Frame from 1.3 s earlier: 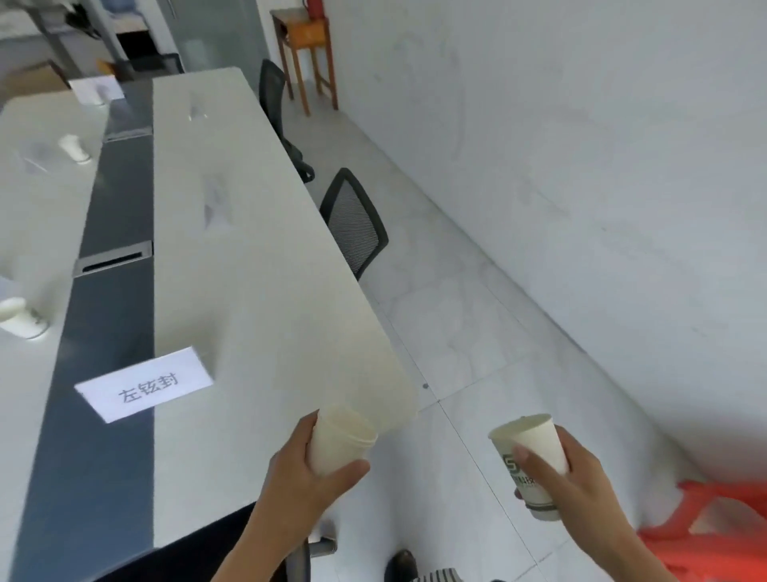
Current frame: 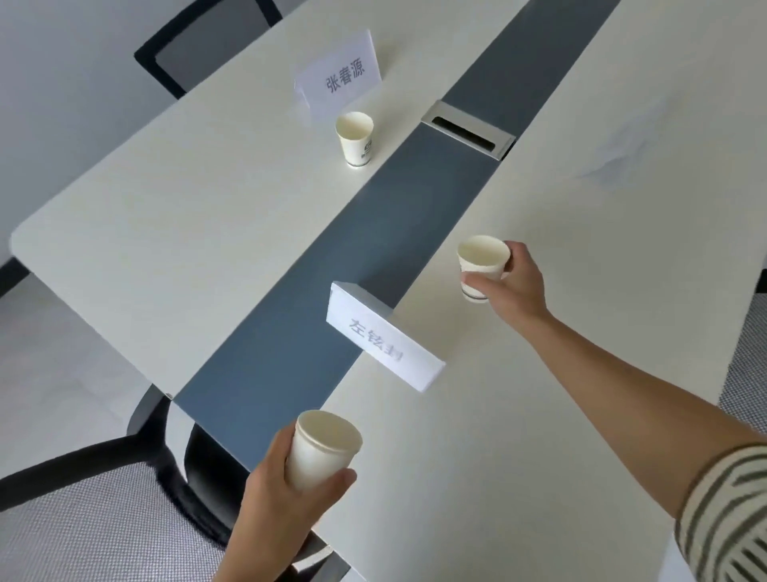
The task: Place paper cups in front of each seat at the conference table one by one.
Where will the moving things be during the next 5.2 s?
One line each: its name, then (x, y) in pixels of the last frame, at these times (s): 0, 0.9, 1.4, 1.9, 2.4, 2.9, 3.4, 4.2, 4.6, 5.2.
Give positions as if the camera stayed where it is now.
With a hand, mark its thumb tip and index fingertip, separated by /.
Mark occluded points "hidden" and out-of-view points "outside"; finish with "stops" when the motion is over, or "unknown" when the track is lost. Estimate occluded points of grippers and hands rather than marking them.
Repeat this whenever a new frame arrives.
white paper cup with green logo: (482, 266) (473, 280) stops
white paper cup with green logo: (327, 434) (416, 445) outside outside outside outside outside outside outside (666, 24)
white paper cup with green logo: (319, 452) (396, 451) outside outside outside outside outside outside outside outside
left hand: (348, 481)/(320, 435) (428, 492)/(401, 419) outside outside outside outside outside outside outside outside/(764, 68)
right hand: (462, 277)/(490, 250) (554, 373)/(558, 358) outside outside outside outside outside outside outside (649, 47)/(614, 33)

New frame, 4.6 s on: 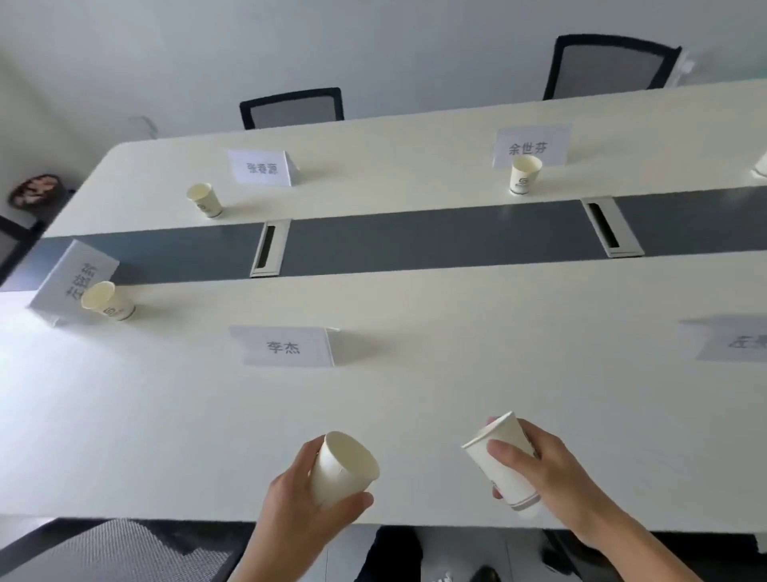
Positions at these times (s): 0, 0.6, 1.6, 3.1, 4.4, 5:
white paper cup with green logo: (503, 461) (358, 280) (347, 272) stops
white paper cup with green logo: (343, 469) (250, 347) (274, 325) outside outside outside
left hand: (367, 503)/(343, 450) (268, 360)/(254, 338) (273, 351)/(275, 306) outside outside outside
right hand: (492, 448)/(484, 432) (344, 283)/(369, 259) (360, 295)/(368, 282) outside outside outside

